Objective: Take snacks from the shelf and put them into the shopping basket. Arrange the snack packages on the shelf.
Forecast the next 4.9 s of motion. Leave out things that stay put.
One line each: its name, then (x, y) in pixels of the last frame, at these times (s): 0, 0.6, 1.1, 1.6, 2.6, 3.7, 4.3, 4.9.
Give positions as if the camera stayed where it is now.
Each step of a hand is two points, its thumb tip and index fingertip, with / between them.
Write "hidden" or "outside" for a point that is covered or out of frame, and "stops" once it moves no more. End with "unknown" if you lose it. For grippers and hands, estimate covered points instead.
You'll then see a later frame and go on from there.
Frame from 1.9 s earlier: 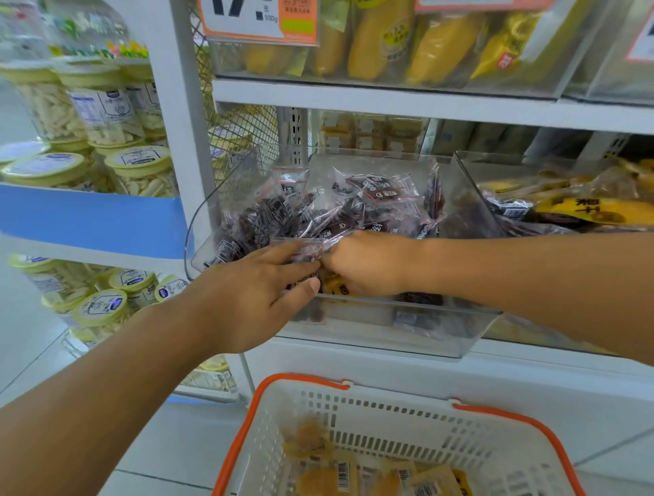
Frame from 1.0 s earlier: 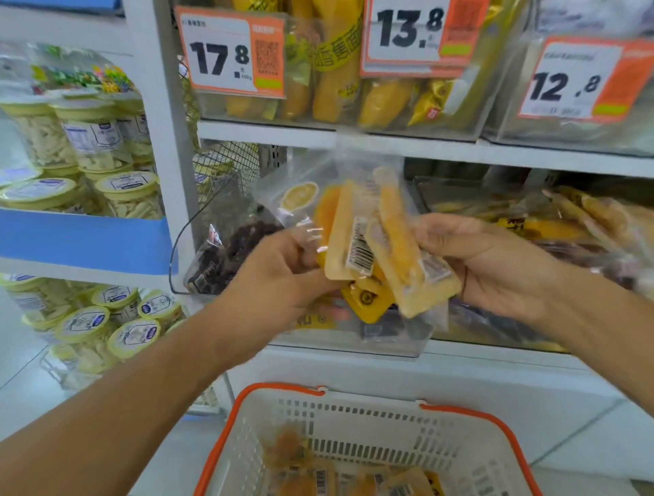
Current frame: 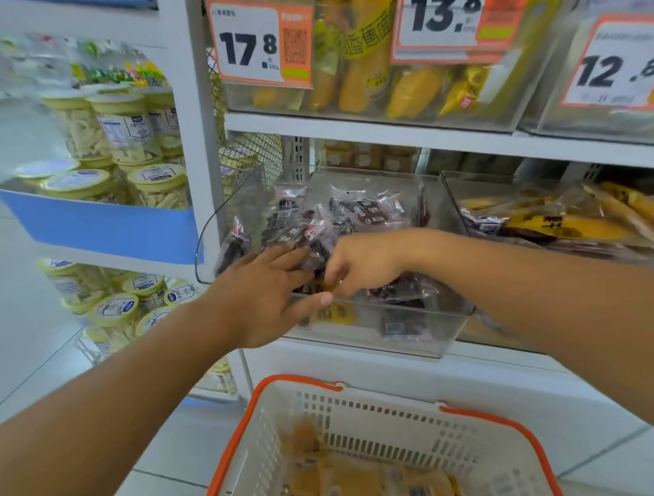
dried mango packet with barcode: (333, 307) (329, 289) (447, 267) (422, 352) hidden hidden hidden hidden
left hand: (327, 295)/(321, 269) (305, 276)/(317, 255) (292, 256)/(287, 232) (294, 274)/(265, 229) (292, 264)/(258, 220) (287, 265)/(273, 242) (299, 266)/(268, 252) (278, 260)/(278, 261)
right hand: (332, 296)/(338, 295) (357, 277)/(369, 282) (490, 219)/(483, 242) (443, 287)/(448, 309) (323, 245)/(330, 231) (251, 245)/(268, 237) (311, 245)/(331, 247) (266, 273)/(279, 280)

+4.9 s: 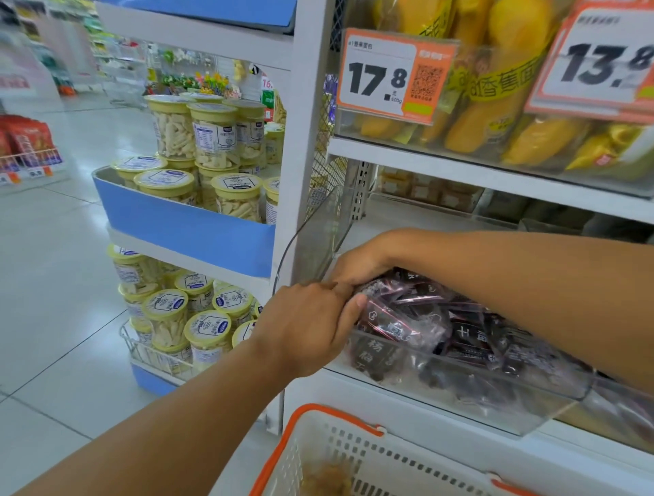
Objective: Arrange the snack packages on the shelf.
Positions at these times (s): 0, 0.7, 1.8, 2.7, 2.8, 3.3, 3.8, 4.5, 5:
dark dried bayberry packet: hidden hidden hidden hidden (362, 278) (352, 254) (341, 242) (352, 248) hidden
dark dried bayberry packet: hidden hidden hidden hidden hidden hidden hidden (409, 263) (348, 255)
left hand: (365, 294)/(352, 291) (389, 316)/(363, 311) (395, 323)/(338, 336) (375, 312)/(342, 312) stops
right hand: (329, 298)/(341, 307) (353, 293)/(347, 295) (367, 217)/(366, 209) (368, 278)/(360, 275) (354, 273)/(353, 266) (351, 234)/(355, 226) (349, 254)/(364, 226) (421, 244)/(414, 240) (365, 229)/(362, 238)

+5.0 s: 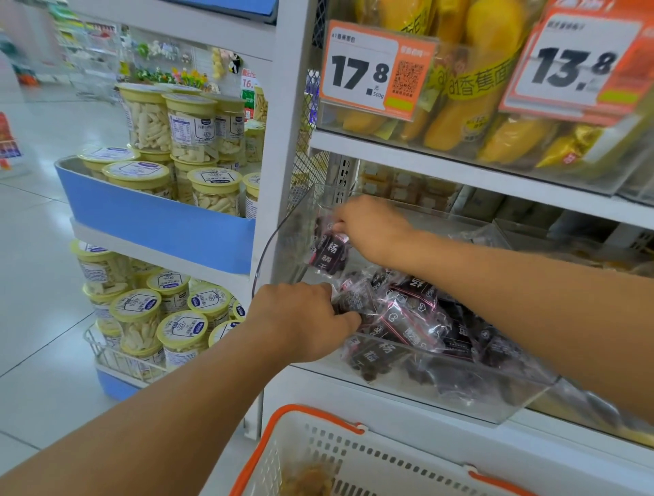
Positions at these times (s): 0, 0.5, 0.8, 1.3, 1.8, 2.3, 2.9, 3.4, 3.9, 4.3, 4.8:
dark dried bayberry packet: (417, 286) (417, 286) (417, 286) (417, 286) (410, 262) (322, 250) (333, 252) (336, 250) hidden hidden hidden
dark dried bayberry packet: hidden hidden hidden hidden hidden hidden hidden (346, 286) (327, 268) (319, 259) (324, 260)
dark dried bayberry packet: hidden hidden hidden hidden hidden hidden (360, 340) (360, 340) (360, 340) (360, 340) (346, 324)
left hand: (358, 306)/(324, 309) (357, 306)/(321, 306) (357, 306)/(321, 305) (360, 307)/(329, 308) (359, 319)/(346, 293) (345, 302)/(315, 300) (304, 267)/(321, 226) (315, 303)/(328, 291) (312, 280)/(315, 252) (322, 294)/(330, 286) (349, 301)/(345, 276)
right hand: (346, 226)/(344, 235) (319, 245)/(335, 235) (314, 241)/(333, 232) (341, 245)/(360, 233) (386, 275)/(389, 227) (317, 253)/(311, 227) (337, 299)/(343, 280) (345, 310)/(362, 306) (322, 246)/(325, 250) (330, 245)/(357, 244) (336, 291)/(340, 298)

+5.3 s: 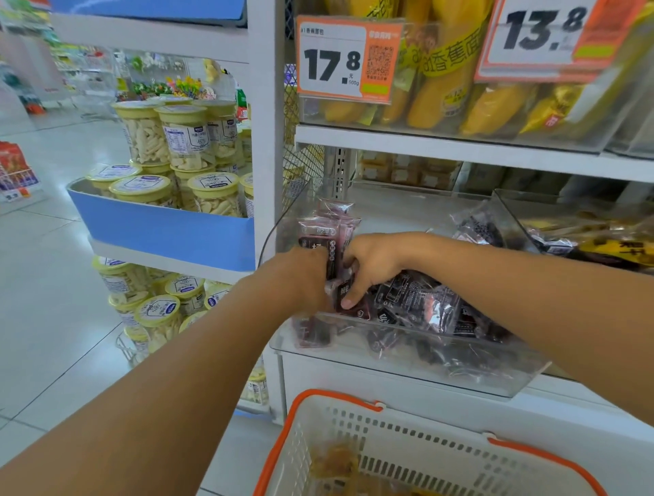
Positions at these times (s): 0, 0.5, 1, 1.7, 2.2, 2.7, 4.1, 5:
dark dried bayberry packet: (313, 322) (315, 326) (326, 330) hidden hidden hidden hidden hidden
dark dried bayberry packet: (353, 295) (370, 293) (327, 289) (320, 276) (314, 260) (319, 265) (316, 279) hidden
dark dried bayberry packet: hidden hidden hidden hidden hidden hidden (368, 264) (311, 283)
left hand: (332, 305)/(326, 266) (317, 315)/(307, 301) (321, 303)/(317, 288) (318, 275)/(311, 288) (321, 286)/(311, 296) (328, 287)/(331, 293) (303, 269)/(307, 236) (279, 255)/(303, 236)
right hand: (341, 309)/(339, 277) (360, 266)/(372, 270) (324, 319)/(322, 297) (303, 267)/(314, 247) (328, 286)/(351, 284) (356, 294)/(371, 280) (381, 288)/(362, 251) (311, 302)/(325, 280)

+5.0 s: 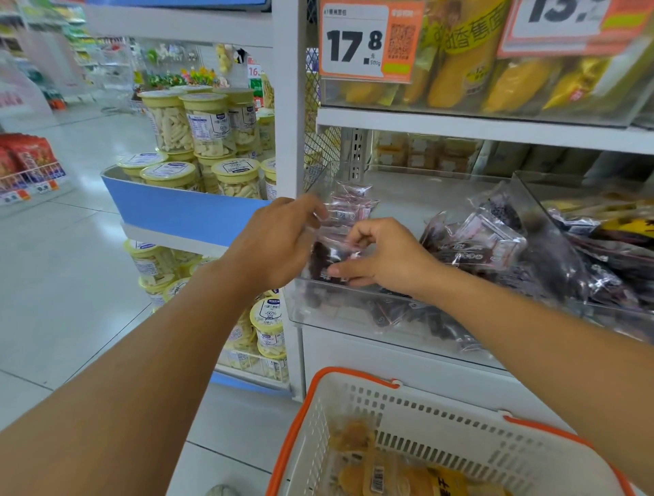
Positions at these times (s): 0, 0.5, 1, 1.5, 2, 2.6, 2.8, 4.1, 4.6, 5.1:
dark dried bayberry packet: hidden (396, 282) (386, 234) (346, 255) (329, 269) hidden hidden hidden hidden hidden
dark dried bayberry packet: hidden hidden hidden hidden hidden (432, 235) (419, 230) (388, 211) hidden hidden
dark dried bayberry packet: hidden hidden hidden hidden hidden (392, 250) (392, 250) (393, 253) (388, 217) (396, 218)
left hand: (303, 233)/(324, 216) (331, 257)/(329, 243) (322, 260)/(330, 244) (319, 255)/(324, 249) (303, 224)/(325, 231) (382, 261)/(365, 209) (369, 259)/(359, 204) stops
right hand: (333, 279)/(345, 259) (411, 324)/(382, 283) (357, 253)/(361, 230) (340, 261)/(347, 252) (330, 259)/(337, 268) (421, 244)/(430, 218) (417, 207)/(431, 210) (389, 277)/(404, 246) (393, 213)/(407, 198) (394, 200)/(415, 205)

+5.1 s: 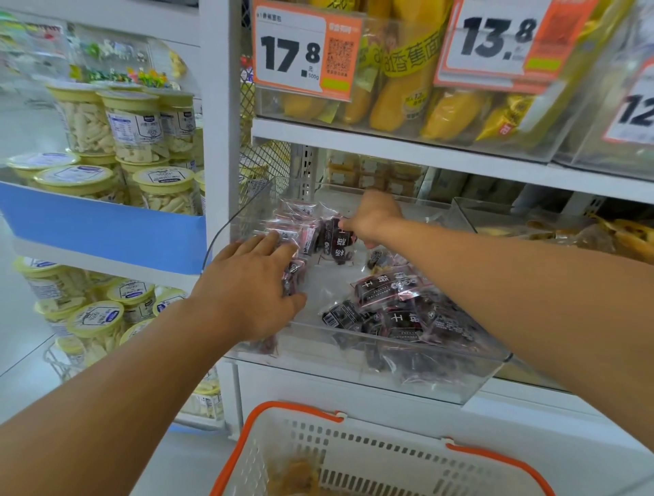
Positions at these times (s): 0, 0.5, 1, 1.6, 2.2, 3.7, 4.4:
small yellow dried fruit packet: hidden hidden (336, 226) outside hidden hidden hidden
dark dried bayberry packet: hidden hidden hidden hidden (389, 269) (278, 205) (308, 231)
dark dried bayberry packet: hidden hidden hidden hidden hidden (335, 256) (342, 231)
left hand: (310, 284)/(297, 229) (333, 288)/(328, 245) (344, 246)/(300, 185) (375, 335)/(343, 339) (387, 294)/(365, 204) (294, 207)/(274, 179) (327, 247)/(321, 200)
right hand: (340, 221)/(360, 226) (374, 269)/(373, 273) (358, 207)/(364, 215) (427, 340)/(433, 327) (396, 249)/(375, 233) (341, 232)/(337, 232) (332, 250)/(324, 226)

